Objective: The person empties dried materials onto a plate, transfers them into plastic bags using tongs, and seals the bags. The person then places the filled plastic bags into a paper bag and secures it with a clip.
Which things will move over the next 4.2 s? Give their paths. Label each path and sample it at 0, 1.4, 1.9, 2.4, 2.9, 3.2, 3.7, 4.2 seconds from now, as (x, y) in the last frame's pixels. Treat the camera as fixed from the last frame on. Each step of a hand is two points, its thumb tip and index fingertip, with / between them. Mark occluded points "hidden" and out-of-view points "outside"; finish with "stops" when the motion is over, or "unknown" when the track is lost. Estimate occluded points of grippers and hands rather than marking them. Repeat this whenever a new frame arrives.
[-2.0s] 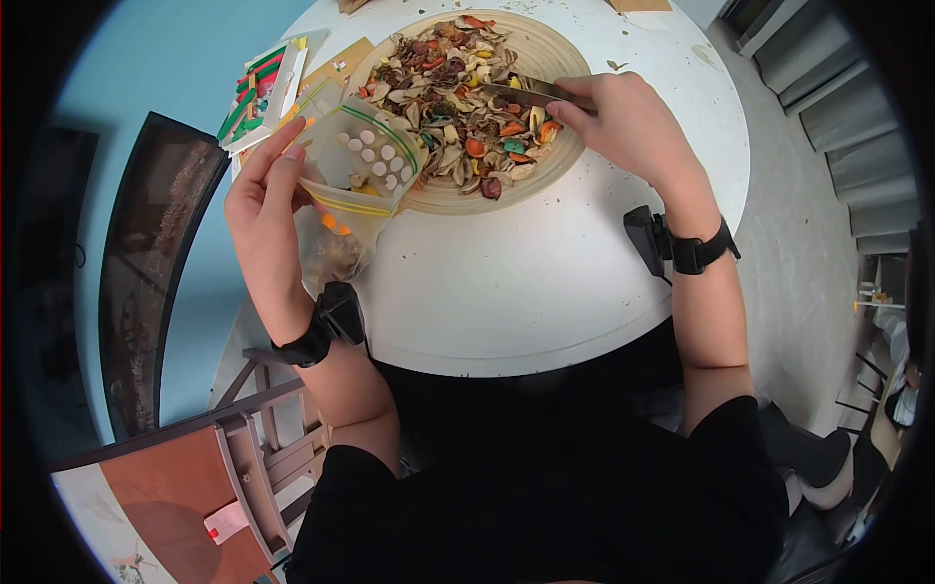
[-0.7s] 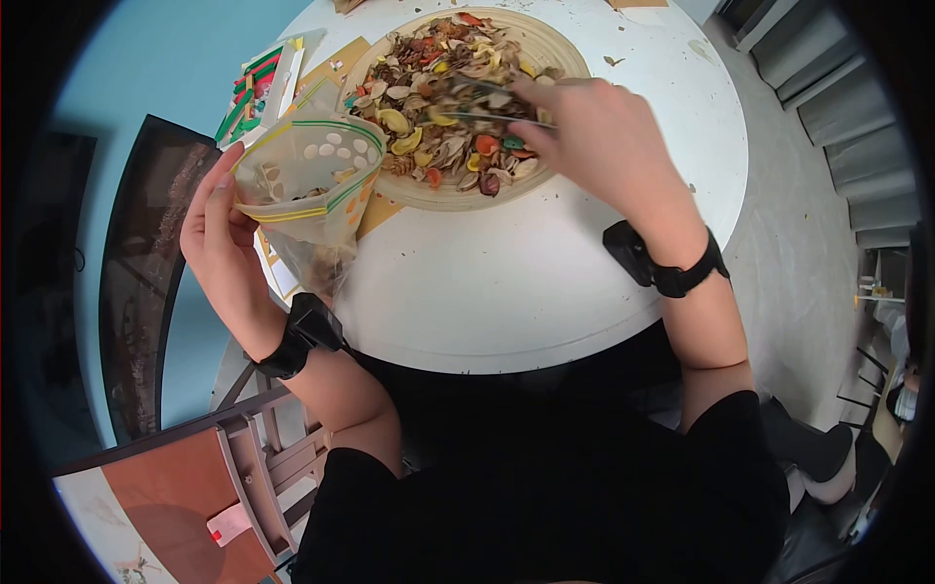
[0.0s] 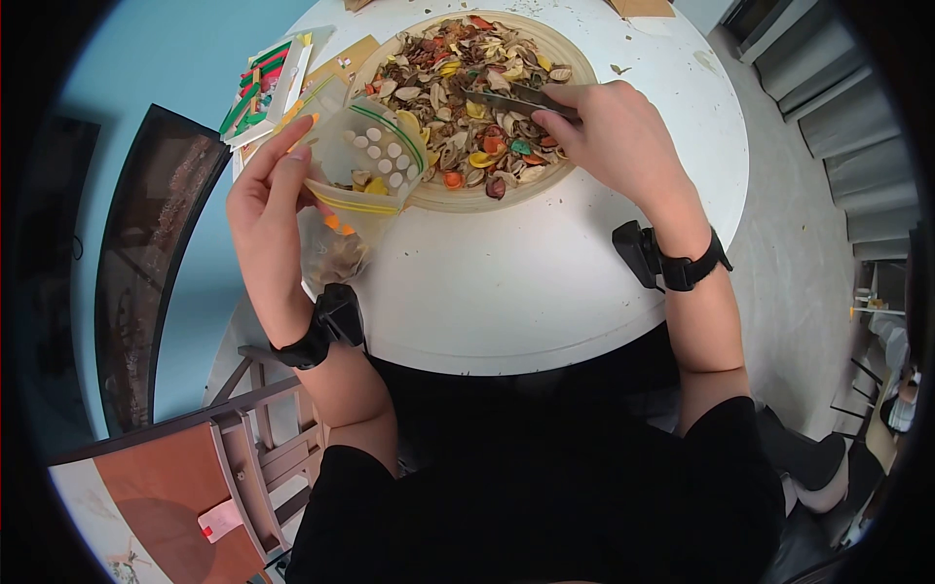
metal tongs: (523, 101) (512, 71) (495, 46) (543, 124) (557, 92) (556, 84) (573, 66) (576, 84)
orange-dotted zip bag: (355, 182) (306, 204) (287, 214) (297, 226) (292, 232) (333, 215) (363, 188) (363, 196)
left hand: (298, 149)/(310, 121) (231, 176)/(247, 149) (210, 197)/(225, 166) (227, 211)/(238, 179) (214, 212)/(223, 175) (287, 185)/(293, 156) (293, 153)/(304, 125) (296, 161)/(305, 130)
right hand: (546, 115)/(549, 100) (531, 75)/(540, 59) (514, 65)/(532, 51) (567, 145)/(583, 111) (576, 104)/(597, 91) (559, 93)/(567, 82) (592, 83)/(607, 72) (603, 97)/(604, 86)

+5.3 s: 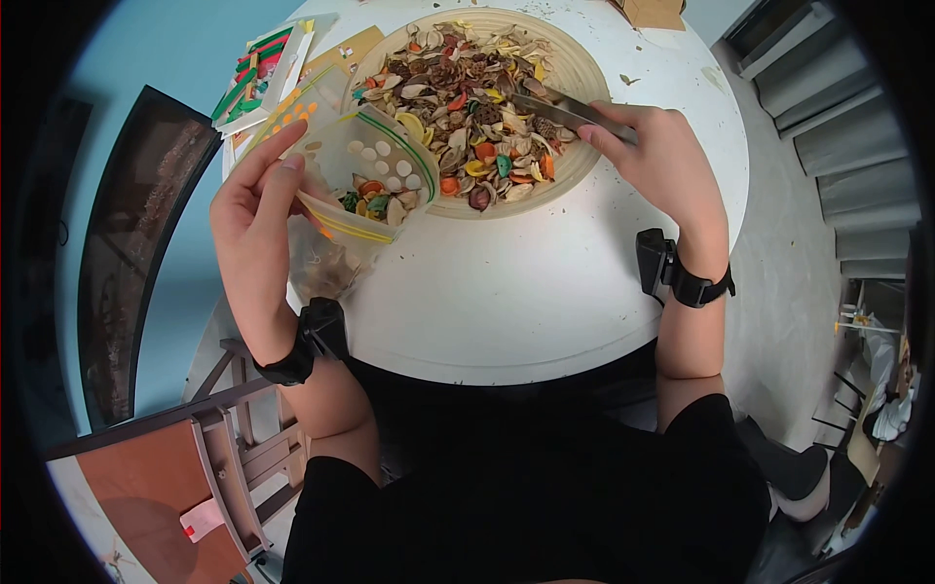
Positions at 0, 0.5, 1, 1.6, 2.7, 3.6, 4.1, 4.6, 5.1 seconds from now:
metal tongs: (570, 114) (560, 89) (558, 97) (542, 129) (558, 127) (525, 95) (560, 126) (558, 106) (527, 80)
left hand: (291, 159)/(299, 126) (300, 156)/(311, 124) (298, 152)/(308, 121) (304, 154)/(313, 123) (296, 159)/(304, 128) (303, 154)/(314, 122) (301, 157)/(310, 126) (309, 151)/(318, 121) (302, 155)/(311, 125)
right hand: (589, 128)/(598, 116) (588, 116)/(587, 96) (573, 113)/(581, 99) (562, 144)/(569, 121) (577, 146)/(592, 123) (554, 128)/(551, 96) (571, 139)/(580, 120) (578, 124)/(580, 108) (546, 121)/(559, 85)

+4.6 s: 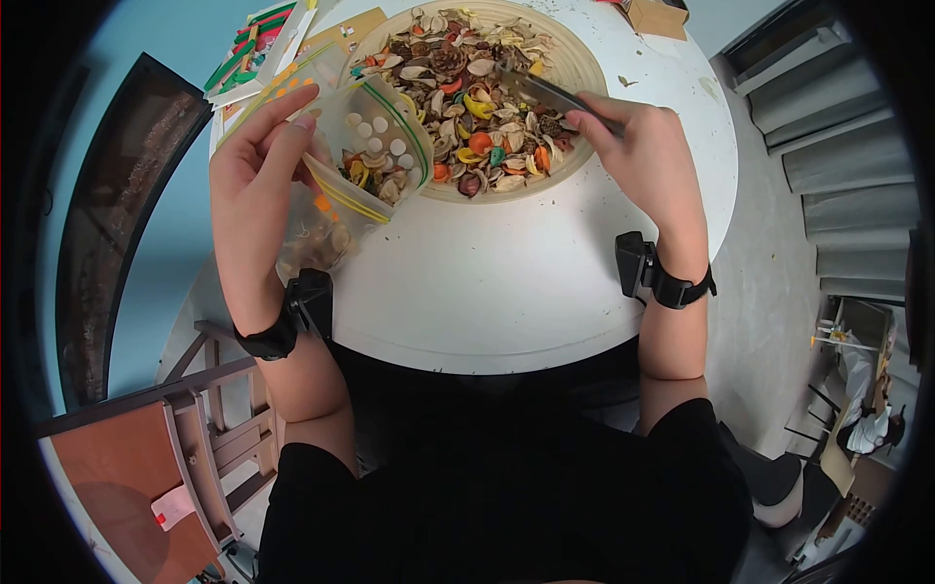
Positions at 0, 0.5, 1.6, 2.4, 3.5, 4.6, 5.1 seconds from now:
metal tongs: (558, 98) (531, 69) (546, 71) (548, 119) (573, 135) (476, 135) (575, 92)
orange-dotted zip bag: (355, 172) (353, 173) (351, 175) (353, 174) (350, 176) (349, 178) (298, 220)
left hand: (306, 118)/(317, 90) (298, 122)/(309, 93) (293, 124)/(304, 96) (297, 122)/(308, 94) (291, 123)/(303, 95) (289, 123)/(301, 95) (182, 175)/(203, 130)
right hand: (577, 116)/(580, 101) (547, 109)/(561, 77) (570, 99)/(567, 70) (561, 132)/(563, 113) (597, 157)/(605, 132) (508, 170)/(516, 114) (592, 111)/(618, 82)

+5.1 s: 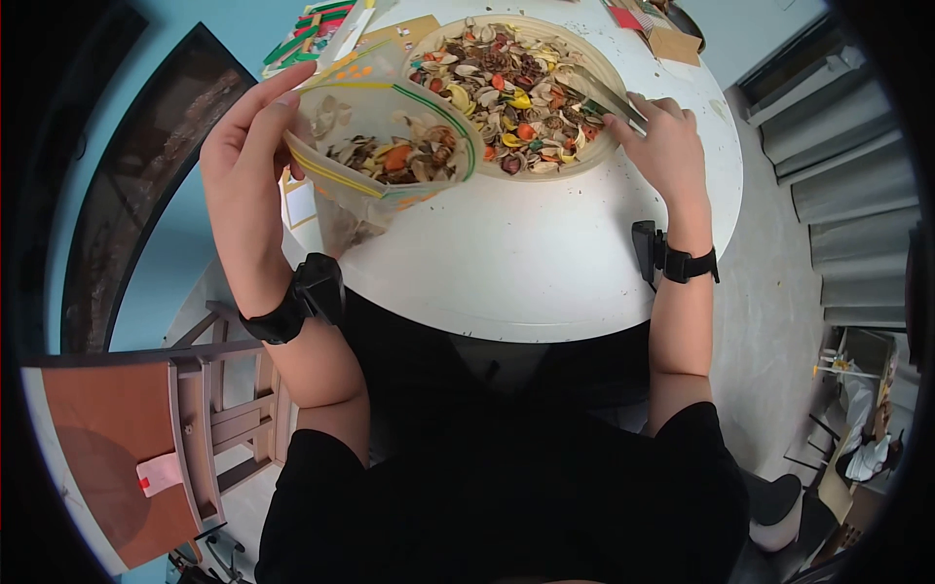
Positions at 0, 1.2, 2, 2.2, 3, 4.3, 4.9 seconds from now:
metal tongs: (602, 98) hidden (587, 116) stops
orange-dotted zip bag: (377, 158) (473, 237) (452, 210) (461, 214) (500, 254) (506, 273) (507, 285)
left hand: (286, 95)/(307, 68) (340, 193)/(352, 167) (364, 167)/(377, 164) (361, 162)/(371, 159) (514, 214)/(491, 182) (513, 238)/(484, 221) (517, 257)/(489, 237)
right hand: (615, 115)/(637, 93) (614, 171)/(594, 187) (560, 169)/(569, 162) (577, 163)/(579, 157) (563, 213)/(557, 193) (558, 235)/(561, 224) (559, 244)/(566, 236)

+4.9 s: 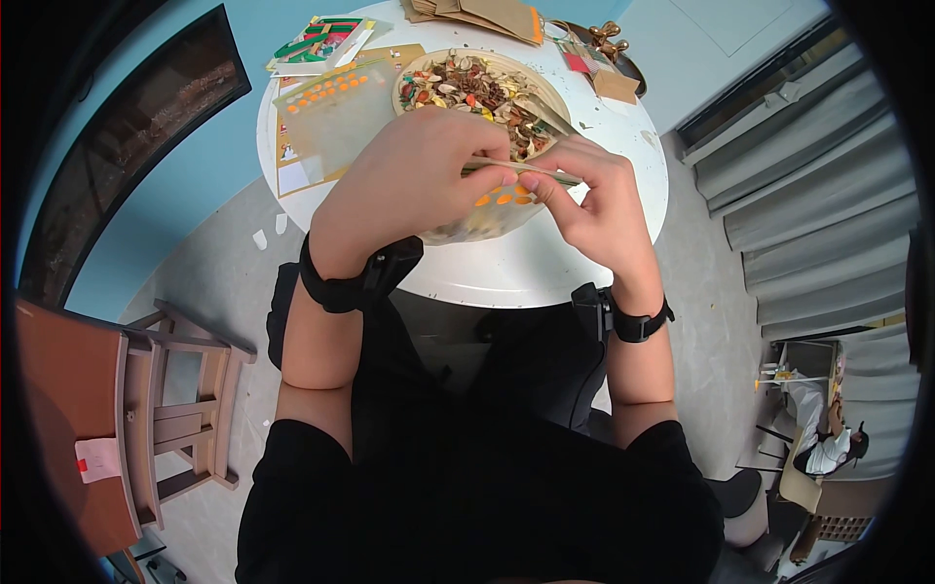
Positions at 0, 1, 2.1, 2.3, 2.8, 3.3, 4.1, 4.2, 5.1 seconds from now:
orange-dotted zip bag: (489, 204) (487, 207) (480, 201) (482, 201) (483, 221) (470, 65) (421, 38) stops
orange-dotted zip bag: (336, 117) (336, 117) (336, 117) (336, 117) (336, 117) (336, 117) (328, 110) (332, 117) (316, 70)
left hand: (501, 177)/(481, 166) (494, 180)/(474, 171) (474, 162)/(456, 159) (466, 162)/(451, 161) (469, 172)/(460, 172) (285, 46)/(306, 34) (255, 66)/(266, 64) (252, 73)/(264, 71) (327, 71)/(324, 99)
right hand: (527, 178)/(531, 175) (542, 183)/(544, 184) (512, 175)/(519, 170) (510, 173)/(514, 167) (491, 182)/(502, 182) outside (353, 68)/(358, 54) (350, 79)/(354, 59) (308, 138)/(341, 126)

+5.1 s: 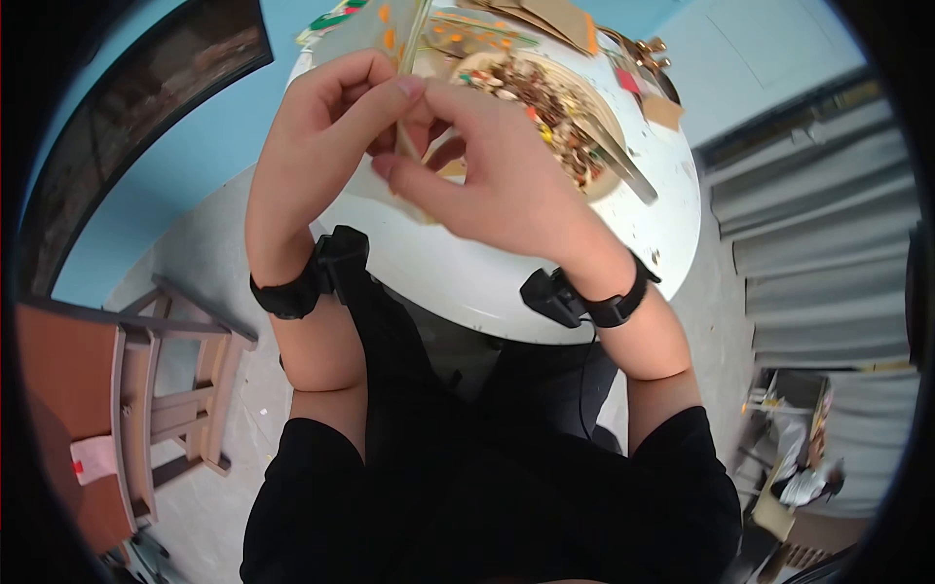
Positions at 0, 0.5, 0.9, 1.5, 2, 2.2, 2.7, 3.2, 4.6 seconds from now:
metal tongs: (614, 155) (614, 155) (614, 155) (614, 155) (666, 157) (598, 140) (489, 67) (494, 104) (488, 107)
orange-dotted zip bag: (402, 73) (555, 229) (660, 261) (712, 366) (706, 390) (704, 391) (718, 395) (735, 303) (653, 163)
left hand: (415, 77)/(402, 112) (508, 212)/(493, 212) (476, 164)/(497, 103) (642, 248)/(659, 214) (668, 172)/(671, 158) (619, 154)/(593, 126) (494, 95)/(446, 89) (502, 124)/(466, 117) (490, 109)/(467, 101)
right hand: (381, 166)/(422, 154) (568, 215)/(527, 228) (666, 260)/(671, 283) (748, 363)/(742, 355) (743, 385)/(735, 379) (739, 385)/(732, 379) (760, 389)/(744, 383) (763, 289)/(750, 291) (670, 139)/(668, 142)

